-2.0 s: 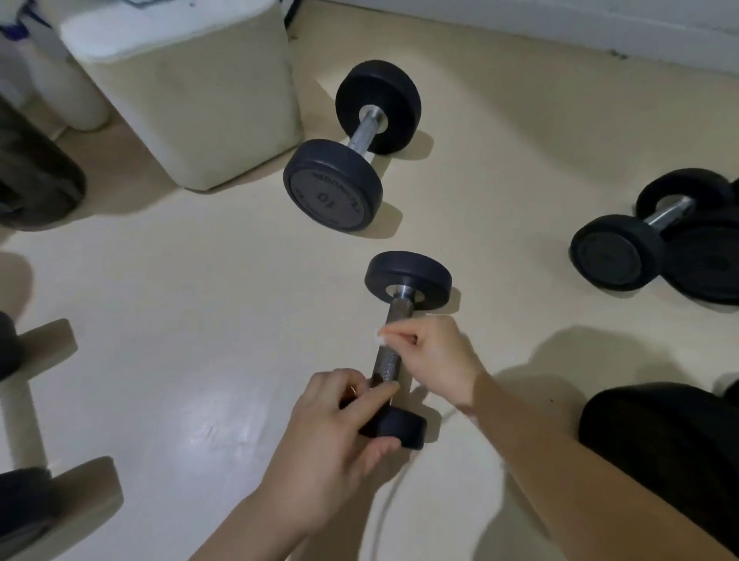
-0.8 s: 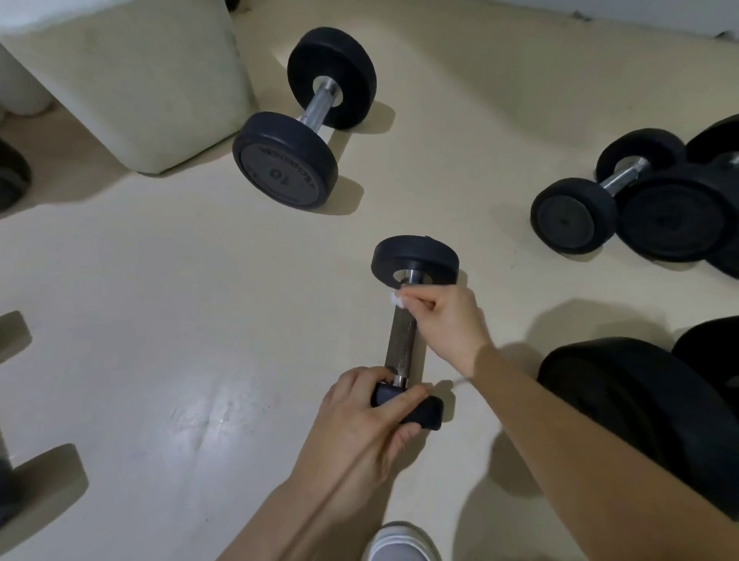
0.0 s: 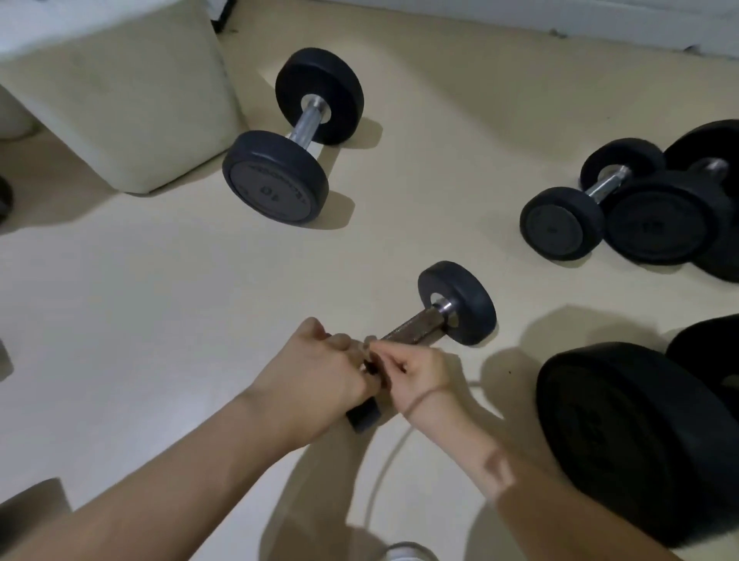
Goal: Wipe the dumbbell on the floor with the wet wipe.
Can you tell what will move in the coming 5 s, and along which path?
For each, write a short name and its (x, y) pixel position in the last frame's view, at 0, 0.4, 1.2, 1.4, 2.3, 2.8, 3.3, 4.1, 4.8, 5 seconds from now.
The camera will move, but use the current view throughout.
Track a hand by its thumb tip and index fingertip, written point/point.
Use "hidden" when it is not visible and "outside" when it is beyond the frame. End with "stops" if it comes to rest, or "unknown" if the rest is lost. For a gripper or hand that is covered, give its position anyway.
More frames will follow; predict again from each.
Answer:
small black dumbbell with steel handle: (410, 332) (410, 341) (421, 367) (418, 368) (383, 307) (351, 279) (322, 223) stops
white wet wipe: (369, 345) (397, 343) (401, 368) (435, 338) (357, 312) (362, 240) (292, 259) outside outside outside
left hand: (315, 393)/(352, 398) (364, 429)/(381, 392) (404, 467)/(364, 372) (401, 462)/(368, 362) (351, 368)/(326, 292) (317, 334)/(314, 273) (257, 258)/(280, 259) outside outside outside
right hand: (390, 339)/(383, 354) (409, 332)/(401, 344) (410, 369)/(403, 383) (442, 341)/(430, 347) (377, 323)/(358, 309) (370, 247)/(359, 241) (306, 258)/(300, 252) outside outside outside

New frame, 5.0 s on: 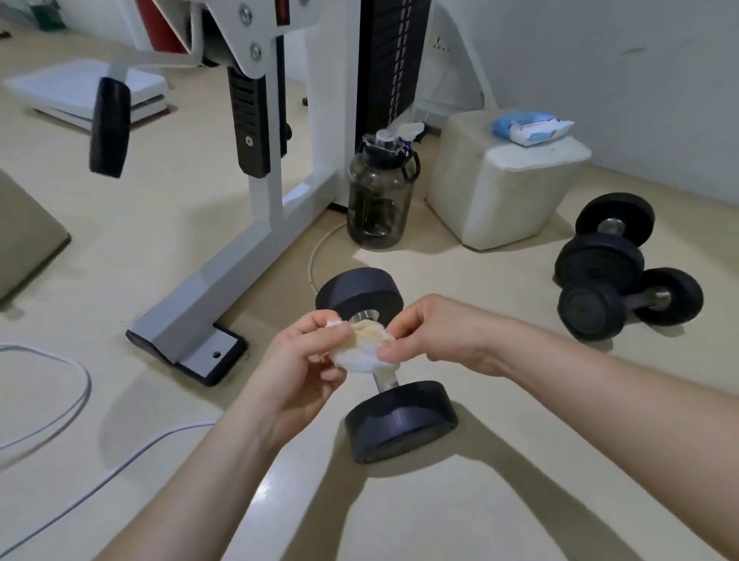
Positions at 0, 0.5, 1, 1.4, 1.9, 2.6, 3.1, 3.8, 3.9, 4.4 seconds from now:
white wet wipe: (364, 347) (384, 346) (412, 362) (451, 416) (453, 455) (481, 405) (522, 410) (465, 405) (443, 435) (464, 415)
medium black dumbbell with chrome handle: (382, 368) (382, 368) (382, 368) (378, 359) (393, 367) (424, 420) (433, 428) (434, 433) (429, 432) (441, 441)
left hand: (357, 336)/(341, 330) (369, 334)/(372, 315) (385, 354)/(410, 346) (411, 456)/(398, 376) (396, 448)/(408, 408) (369, 486)/(420, 470) (388, 509)/(437, 485) (451, 516)/(436, 448) (445, 513)/(410, 431) (471, 540)/(411, 443)
right hand: (373, 356)/(377, 351) (396, 328)/(393, 335) (424, 330)/(425, 344) (449, 411)/(413, 373) (455, 442)/(435, 414) (484, 404)/(482, 400) (526, 407)/(516, 401) (467, 402)/(460, 394) (446, 421)/(442, 417) (460, 399)/(457, 412)

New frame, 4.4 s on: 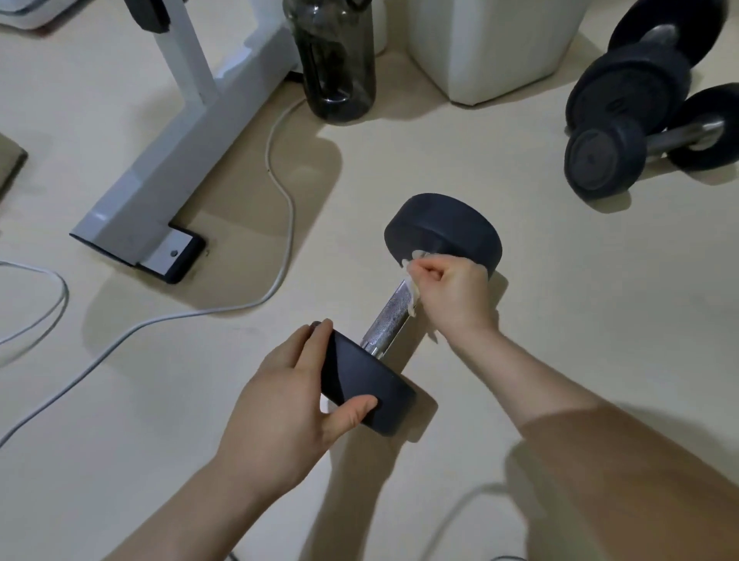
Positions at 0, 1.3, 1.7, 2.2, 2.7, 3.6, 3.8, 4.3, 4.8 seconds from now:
white wet wipe: (412, 287) (438, 366) (490, 313) (480, 388) (518, 389) (537, 424) (574, 372) (590, 427) (619, 463)
medium black dumbbell with chrome handle: (394, 316) (481, 348) (490, 368) (506, 365) (595, 439) (648, 465) (659, 483) (738, 531) outside
left hand: (380, 398)/(333, 314) (469, 461)/(427, 361) (450, 458)/(450, 365) (510, 520)/(494, 426) outside/(535, 503) outside/(523, 467) outside/(546, 484) outside/(625, 548) outside
right hand: (407, 270)/(406, 284) (444, 357)/(442, 355) (491, 317)/(483, 318) (486, 372)/(496, 391) (526, 377)/(518, 384) (547, 416)/(537, 420) (589, 369)/(574, 363) (600, 413)/(588, 425) (636, 455)/(613, 442)

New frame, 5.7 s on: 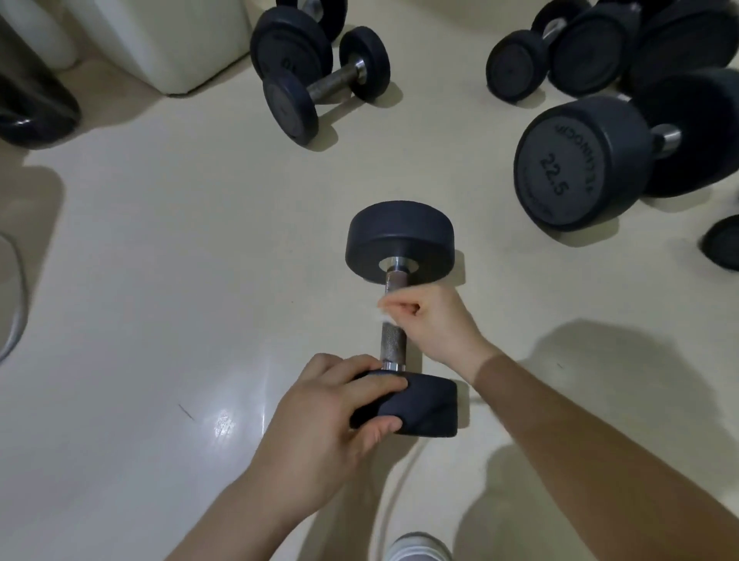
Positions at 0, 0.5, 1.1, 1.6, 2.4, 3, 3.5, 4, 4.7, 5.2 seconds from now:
white wet wipe: (387, 310) (420, 304) (429, 335) (435, 288) (409, 347) (424, 289) (403, 286) (424, 355) (464, 322) (484, 351)
medium black dumbbell with chrome handle: (395, 320) (423, 324) (439, 323) (449, 322) (422, 318) (410, 319) (405, 319) (429, 322) (473, 328) (483, 324)
left hand: (399, 419)/(405, 376) (447, 424)/(458, 377) (464, 431)/(465, 378) (465, 430)/(464, 370) (391, 415)/(410, 368) (374, 377)/(382, 370) (388, 375)/(370, 364) (441, 400)/(416, 370) (520, 445)/(511, 380) (510, 470)/(521, 392)
right hand: (390, 301)/(379, 303) (423, 297)/(411, 292) (426, 323)/(422, 326) (440, 286)/(434, 290) (408, 339)/(406, 338) (426, 292)/(426, 290) (418, 285)/(409, 290) (426, 337)/(417, 346) (468, 310)/(458, 313) (489, 365)/(479, 367)

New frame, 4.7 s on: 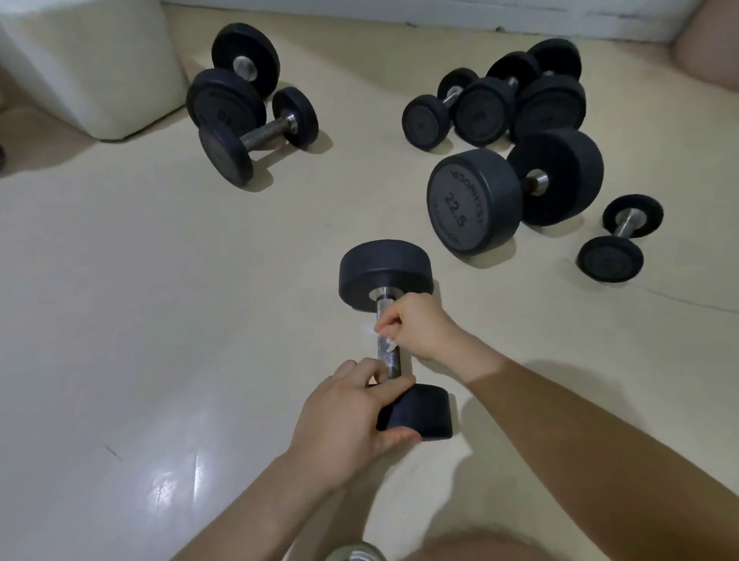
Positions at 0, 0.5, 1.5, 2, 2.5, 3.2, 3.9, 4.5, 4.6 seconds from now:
white wet wipe: (383, 337) (400, 361) (307, 323) (245, 297) (362, 246) (512, 186) (531, 253) (594, 247) (603, 255)
medium black dumbbell with chrome handle: (388, 340) (396, 336) (301, 334) (164, 314) (101, 280) (101, 280) hidden hidden hidden
large black 22.5 dumbbell: (517, 189) (517, 189) (517, 189) (517, 189) (517, 189) (520, 188) (527, 216) (539, 227) (539, 230)
left hand: (420, 433)/(416, 381) (416, 458)/(425, 390) (221, 416)/(240, 377) (52, 415)/(105, 375) (194, 331)/(210, 334) (426, 246)/(451, 227) (500, 227)/(539, 204) (520, 239)/(548, 230) (527, 245)/(553, 237)
right hand: (386, 326)/(378, 330) (405, 373)/(396, 375) (263, 438)/(291, 385) (245, 312)/(224, 301) (351, 243)/(366, 262) (482, 184)/(508, 177) (506, 256)/(523, 244) (603, 249)/(605, 244) (611, 257)/(615, 249)

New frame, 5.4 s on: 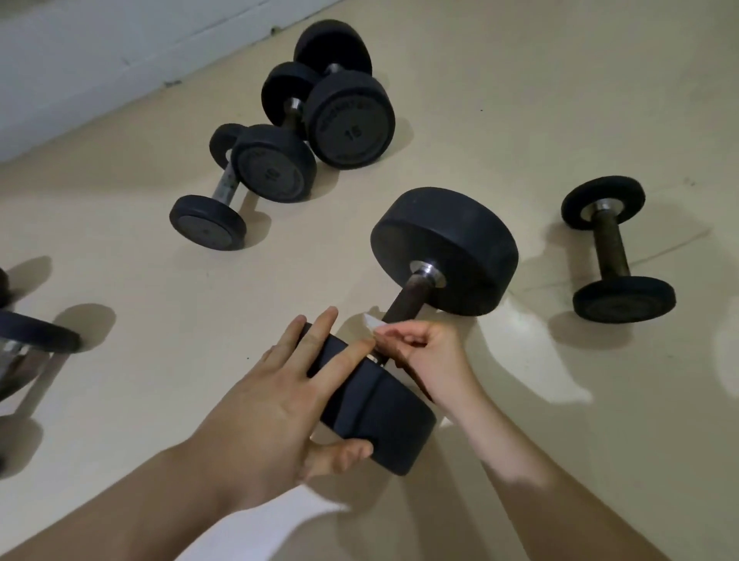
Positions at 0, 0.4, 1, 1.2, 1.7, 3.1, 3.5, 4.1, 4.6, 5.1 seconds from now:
white wet wipe: (374, 324) (391, 322) (421, 314) (394, 340) (423, 319) (460, 317) (451, 361) (466, 389) (532, 356) (547, 388)
large black 22.5 dumbbell: (400, 318) (403, 323) (417, 336) (422, 335) (427, 346) (450, 354) (473, 367) (504, 380) (532, 405) (580, 432)
left hand: (377, 453)/(373, 334) (385, 456)/(377, 344) (417, 499)/(405, 381) (424, 500)/(413, 384) (429, 475)/(422, 394) (446, 445)/(447, 413) (500, 486)/(509, 448) (523, 495)/(467, 398) outside/(544, 461) outside/(606, 486)
right hand: (378, 337)/(375, 328) (395, 309)/(391, 316) (421, 302)/(415, 313) (405, 347)/(396, 351) (428, 321)/(422, 316) (473, 331)/(466, 331) (460, 355)/(449, 352) (475, 390)/(462, 383) (533, 358)/(521, 356) (554, 388)/(539, 379)

